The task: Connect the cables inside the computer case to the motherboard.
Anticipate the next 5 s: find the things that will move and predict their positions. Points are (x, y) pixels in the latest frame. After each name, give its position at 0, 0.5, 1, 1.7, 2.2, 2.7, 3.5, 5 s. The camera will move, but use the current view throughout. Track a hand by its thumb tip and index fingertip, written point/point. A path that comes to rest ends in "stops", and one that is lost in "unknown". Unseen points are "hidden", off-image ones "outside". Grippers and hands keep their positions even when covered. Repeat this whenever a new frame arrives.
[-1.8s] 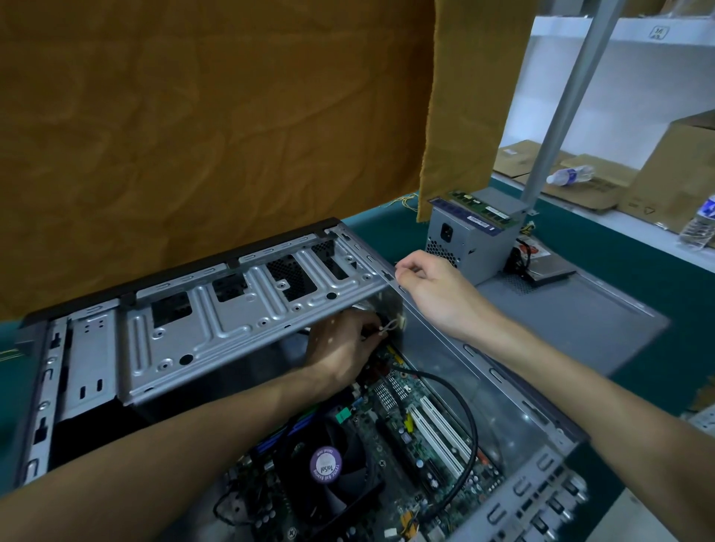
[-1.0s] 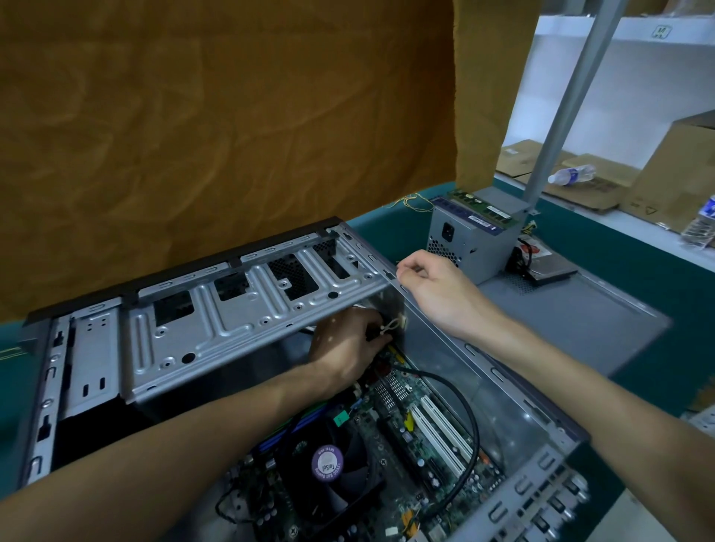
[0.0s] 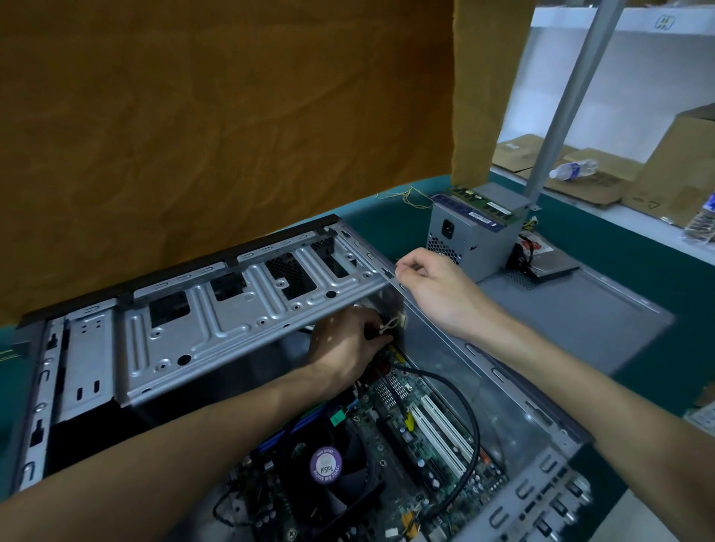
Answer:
left hand: (391, 331)/(387, 334) (389, 328)/(386, 332) (388, 327)/(382, 334) (371, 341)/(371, 353) (375, 346)/(389, 328) stops
right hand: (396, 266)/(391, 278) (395, 266)/(392, 278) (396, 265)/(389, 275) (396, 264)/(392, 276) (396, 265)/(391, 276) (397, 264)/(391, 274) (385, 268)/(392, 276) (385, 276)/(393, 271)

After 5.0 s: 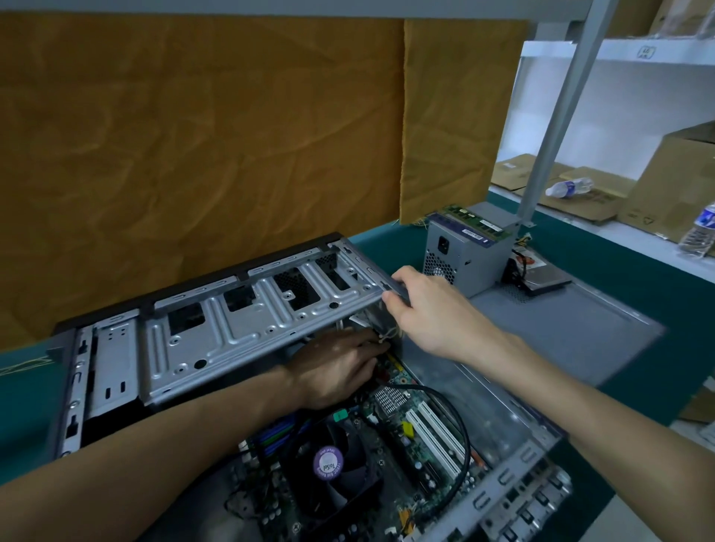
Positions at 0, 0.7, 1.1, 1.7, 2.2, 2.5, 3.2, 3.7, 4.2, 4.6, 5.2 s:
black front-panel cable: hidden hidden hidden hidden (334, 365) (281, 417) (243, 376) (250, 372) (367, 349) (374, 338) (367, 351)
left hand: (377, 355)/(388, 341) (374, 352)/(394, 339) (373, 359)/(387, 341) (373, 355)/(390, 339) (309, 398)/(310, 350) (276, 432)/(266, 424) (221, 439)/(226, 429) (228, 439)/(222, 447) (379, 346)/(377, 343) (392, 341)/(382, 338) (377, 341)/(383, 342)
right hand: (383, 289)/(391, 284) (384, 288)/(390, 282) (383, 289)/(390, 286) (385, 289)/(398, 295) (385, 288)/(397, 297) (363, 307)/(352, 298) (304, 394)/(326, 386) (373, 330)/(348, 341) (382, 269)/(377, 270) (379, 273)/(379, 270) (383, 285)/(400, 298)

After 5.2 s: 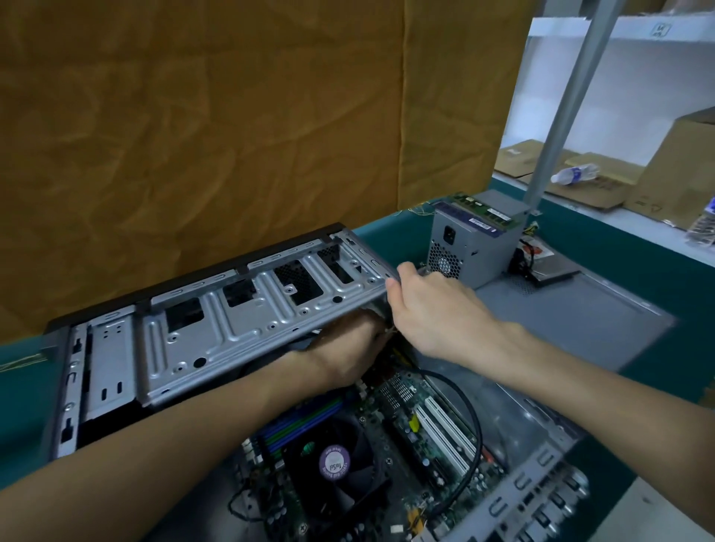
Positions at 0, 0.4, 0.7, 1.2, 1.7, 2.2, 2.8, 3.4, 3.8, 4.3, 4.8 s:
open metal computer case: (313, 408) (313, 408) (306, 403) (255, 404) (253, 410) stops
black cable with yellow connector: (406, 407) (406, 407) (406, 407) (406, 407) (348, 372) (335, 340) (342, 336) (330, 327) (309, 277) (283, 266) (341, 310)
long looped black cable: (469, 406) (469, 406) (469, 406) (469, 406) (469, 406) (469, 406) (400, 390) (400, 357) (406, 380) (345, 317) (405, 361)
black front-panel cable: (372, 347) (366, 364) (366, 364) (366, 364) hidden hidden hidden hidden hidden hidden hidden
left hand: (381, 334)/(387, 335) (361, 339)/(386, 327) (302, 327)/(364, 275) (250, 333)/(284, 276) (264, 315)/(287, 276) (306, 326)/(319, 307) (341, 336)/(344, 327) (333, 325)/(334, 324) (306, 276)/(316, 270) (284, 263)/(296, 257) (347, 307)/(350, 315)
right hand: (388, 278)/(405, 291) (429, 324)/(439, 318) (451, 333)/(453, 332) (349, 288)/(347, 268) (336, 348)/(353, 348) (333, 356)/(353, 350) (345, 375)/(402, 372) (356, 273)/(368, 288) (361, 338)/(379, 347) (343, 311)/(371, 333) (369, 249)/(361, 271)

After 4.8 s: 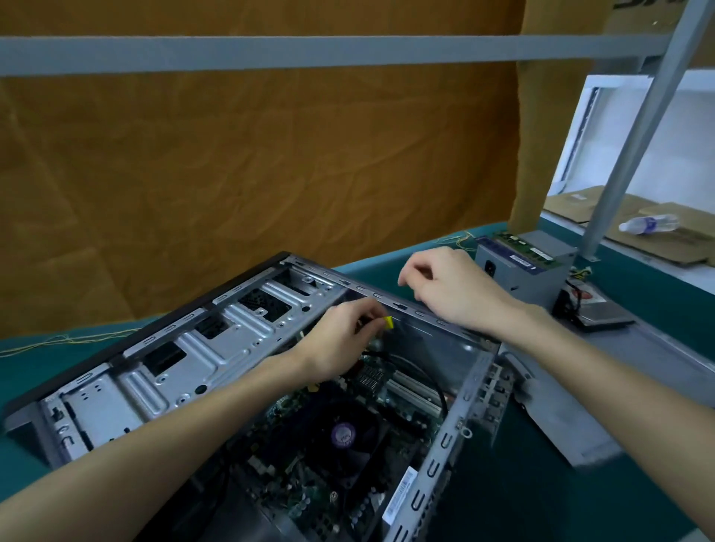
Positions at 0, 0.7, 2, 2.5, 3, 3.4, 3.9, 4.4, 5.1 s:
black cable with yellow connector: (379, 322) (372, 311) (365, 347) (365, 352) stops
long looped black cable: (430, 378) (430, 378) (430, 378) (411, 363) stops
left hand: (383, 319)/(386, 327) (376, 314)/(383, 313) (366, 340)/(376, 339) (370, 337)/(363, 347) (375, 336)/(374, 340) (374, 336)/(375, 339) (369, 335)/(372, 341) (371, 335)/(371, 341) (365, 344)/(363, 350)
right hand: (408, 270)/(399, 288) (379, 299)/(385, 311) (396, 316)/(387, 304) (413, 356)/(410, 357) (420, 364)/(419, 366) (416, 363)/(418, 364) stops

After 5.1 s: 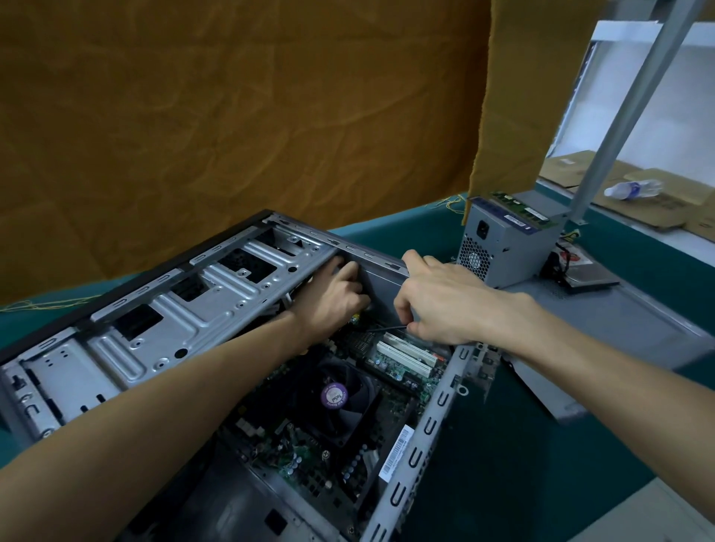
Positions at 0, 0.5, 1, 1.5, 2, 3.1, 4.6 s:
long looped black cable: (402, 327) (402, 328) (402, 328) (398, 325) (395, 322) (385, 319) (386, 311)
left hand: (354, 307)/(352, 312) (355, 305)/(358, 301) (331, 322)/(366, 300) (336, 323)/(367, 296) (325, 329)/(361, 301) (361, 308)/(360, 303) (362, 305)/(359, 303)
right hand: (405, 322)/(408, 327) (404, 323)/(410, 327) (401, 324)/(408, 328) (398, 324)/(405, 324) (395, 323)/(404, 324) (384, 320)/(402, 321) (384, 320)/(402, 320)

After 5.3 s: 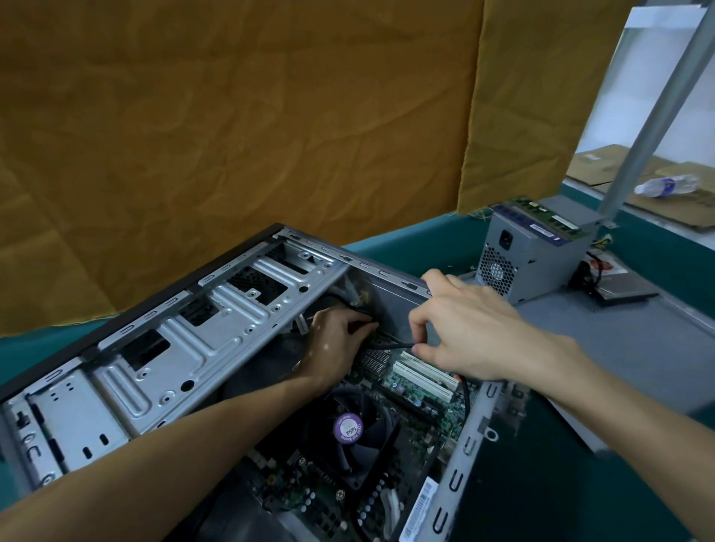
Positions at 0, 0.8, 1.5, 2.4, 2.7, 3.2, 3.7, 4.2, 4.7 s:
long looped black cable: (409, 345) (410, 347) (411, 348) (408, 355) (423, 380) stops
left hand: (374, 324)/(373, 320) (374, 323)/(374, 318) (373, 322)/(373, 317) (363, 332)/(374, 328) (339, 347)/(368, 316) (341, 353)/(363, 318) (339, 354)/(367, 318) (343, 368)/(370, 318) (344, 362)/(373, 321)
right hand: (402, 343)/(422, 344) (404, 343)/(422, 343) (404, 343)/(422, 344) (399, 344)/(420, 344) (397, 309)/(389, 310) (388, 370)/(384, 319) (395, 376)/(386, 350) (389, 374)/(386, 346) (398, 383)/(384, 335)

